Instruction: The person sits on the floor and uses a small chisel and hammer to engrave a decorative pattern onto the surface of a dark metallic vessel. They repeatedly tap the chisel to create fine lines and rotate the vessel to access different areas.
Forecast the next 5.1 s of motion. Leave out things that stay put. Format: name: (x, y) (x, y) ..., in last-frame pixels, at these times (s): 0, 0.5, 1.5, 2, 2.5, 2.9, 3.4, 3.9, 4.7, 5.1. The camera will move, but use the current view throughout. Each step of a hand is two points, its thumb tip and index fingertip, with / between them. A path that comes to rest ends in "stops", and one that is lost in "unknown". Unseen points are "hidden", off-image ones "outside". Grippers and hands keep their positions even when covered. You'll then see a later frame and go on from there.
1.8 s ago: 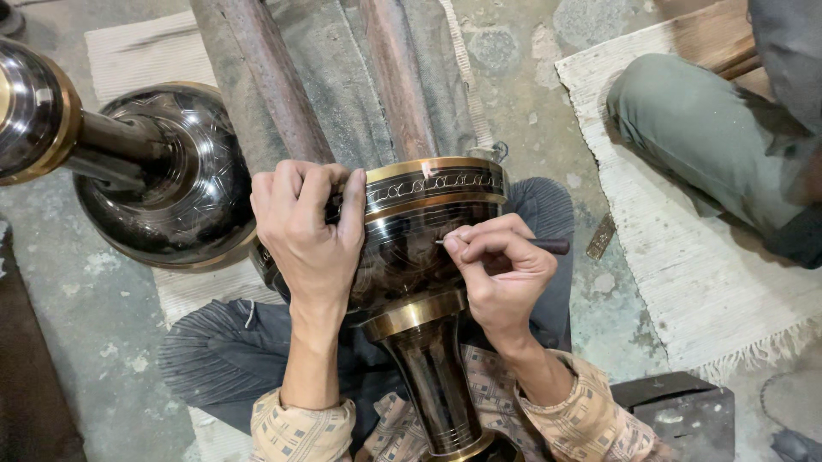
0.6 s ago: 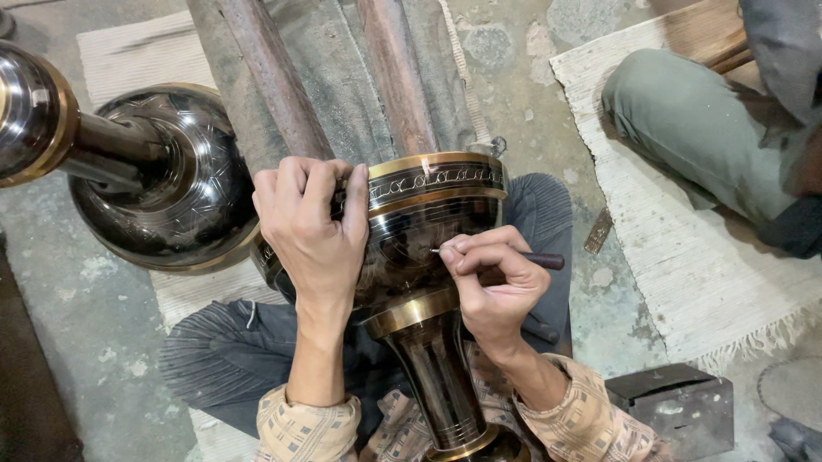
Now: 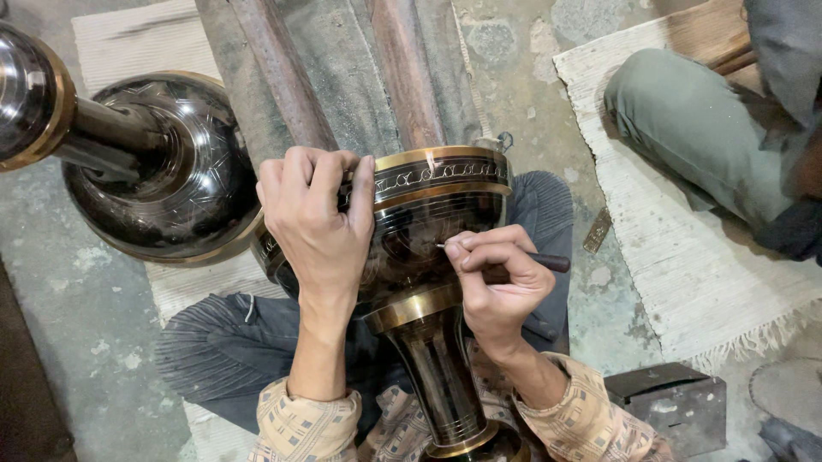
black engraved vase with brass bands: (406, 278) (405, 278) (407, 284) (415, 279) (393, 292) (391, 291) (390, 292) (392, 292) stops
dark-handled engraving chisel: (505, 255) (497, 262) (497, 407) (507, 311) (472, 197) (467, 202) (469, 201) (470, 203) (472, 209) (478, 213)
left hand: (370, 160)/(353, 166) (369, 159)/(352, 166) (301, 183)/(287, 208) (326, 189)/(294, 196) (368, 172)/(332, 170) stops
right hand: (451, 243)/(464, 264) (443, 250)/(455, 271) (448, 374)/(454, 397) (466, 348)/(467, 328) (417, 223)/(414, 198) (416, 219)/(421, 218) (419, 219)/(433, 229) (421, 227)/(436, 237) (432, 232)/(447, 246) (443, 238)/(454, 253)

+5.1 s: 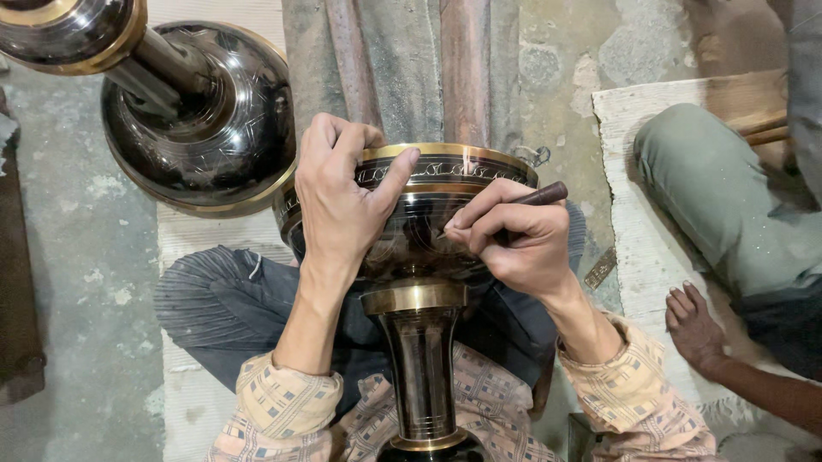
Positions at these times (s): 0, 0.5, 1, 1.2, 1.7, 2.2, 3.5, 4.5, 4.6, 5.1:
dark-handled engraving chisel: (505, 212) (505, 220) (509, 225) (510, 226) (466, 394) (493, 381) (523, 220) (520, 238) (519, 240) (511, 250)
left hand: (411, 152)/(375, 145) (410, 152)/(374, 144) (408, 151)/(374, 143) (408, 148)/(372, 142) (413, 143)/(376, 141) (357, 147)/(330, 160) (366, 148)/(338, 161) (392, 163)/(344, 161) stops
right hand: (464, 230)/(475, 245) (472, 237)/(476, 252) (479, 247)/(480, 258) (472, 246)/(482, 258) (451, 335)/(442, 359) (452, 359)/(460, 362) (468, 206)/(478, 215) (467, 220)/(476, 236) (466, 223)/(475, 237) (459, 231)/(468, 246)

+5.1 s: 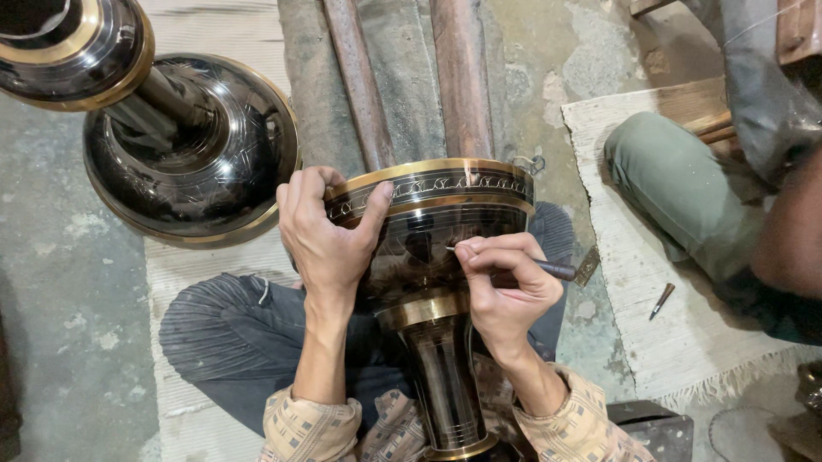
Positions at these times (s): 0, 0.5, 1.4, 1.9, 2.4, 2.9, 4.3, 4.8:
dark-handled engraving chisel: (512, 261) (504, 273) (475, 220) (468, 210) (468, 210) (465, 211) (475, 221) (480, 227)
right hand: (460, 247)/(471, 260) (451, 259)/(461, 272) (428, 232)/(430, 229) (423, 221)/(420, 222) (427, 228)/(423, 232) (433, 232)/(426, 239) (447, 242)/(442, 255) (460, 250)/(452, 260)

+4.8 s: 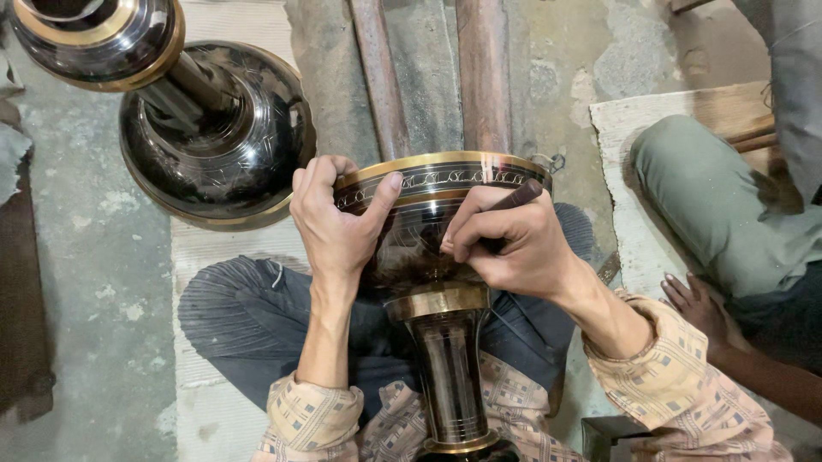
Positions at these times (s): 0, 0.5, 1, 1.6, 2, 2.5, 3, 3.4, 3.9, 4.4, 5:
dark-handled engraving chisel: (492, 219) (534, 225) (529, 227) (526, 240) (524, 247) (522, 252) (518, 259) (512, 265) (509, 269) (515, 270) (525, 311)
left hand: (398, 177)/(355, 177) (399, 176)/(355, 177) (398, 177)/(355, 178) (399, 176)/(355, 179) (400, 175)/(356, 179) (399, 176)/(356, 179) (398, 174)/(355, 179) (398, 176)/(356, 178) (398, 175)/(356, 179) (395, 177)/(352, 179) (370, 185)/(337, 212)
right hand: (471, 242)/(462, 251) (479, 218)/(491, 230) (474, 218)/(484, 228) (472, 227)/(480, 239) (472, 230)/(480, 245) (471, 235)/(480, 249) (466, 240)/(475, 255) (462, 244)/(470, 259) (458, 251)/(465, 266) (469, 260)/(479, 272) (498, 294)/(500, 299)

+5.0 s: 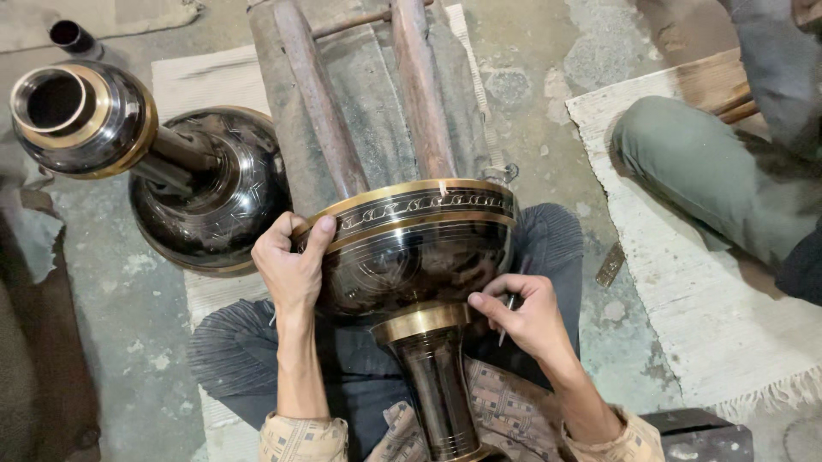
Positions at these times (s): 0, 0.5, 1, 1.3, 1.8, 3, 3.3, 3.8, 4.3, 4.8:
black engraved vase with brass bands: (415, 294) (405, 284) (405, 293) (393, 291) (389, 291) (389, 291) (391, 292) stops
dark-handled engraving chisel: (507, 312) (575, 243) (467, 224) (442, 218) (437, 219) (439, 220) (440, 221) (443, 225) (448, 231) (455, 239)
left hand: (328, 216)/(306, 245) (271, 230)/(274, 260) (367, 187)/(336, 189) (364, 186)/(332, 189) (361, 185)/(331, 190) stops
right hand: (477, 299)/(483, 303) (532, 254)/(540, 237) (419, 241)/(420, 235) (400, 234)/(394, 234) (395, 231)/(388, 232) (410, 241)/(401, 250) (416, 245)/(404, 253) (421, 249)/(410, 259) (419, 254)/(413, 264) (428, 259)/(421, 270)

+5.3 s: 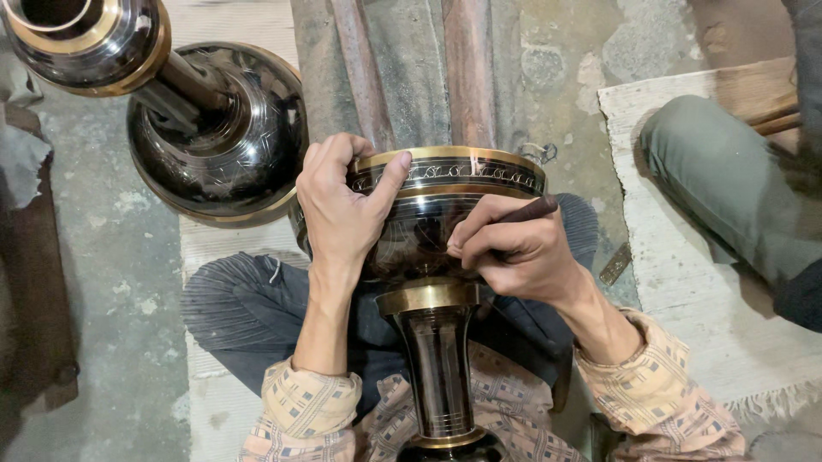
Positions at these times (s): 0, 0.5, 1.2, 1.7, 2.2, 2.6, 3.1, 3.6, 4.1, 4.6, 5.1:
dark-handled engraving chisel: (503, 227) (547, 223) (544, 229) (543, 236) (537, 248) (529, 258) (517, 273) (513, 242) (489, 207) stops
right hand: (478, 250)/(469, 260) (498, 216)/(510, 230) (492, 218)/(502, 232) (490, 223)/(501, 237) (486, 233)/(495, 249) (480, 241)/(489, 260) (466, 256)/(474, 272) (458, 238)/(465, 249) (432, 213)/(440, 220) (437, 216)/(442, 225) (445, 218)/(444, 225)

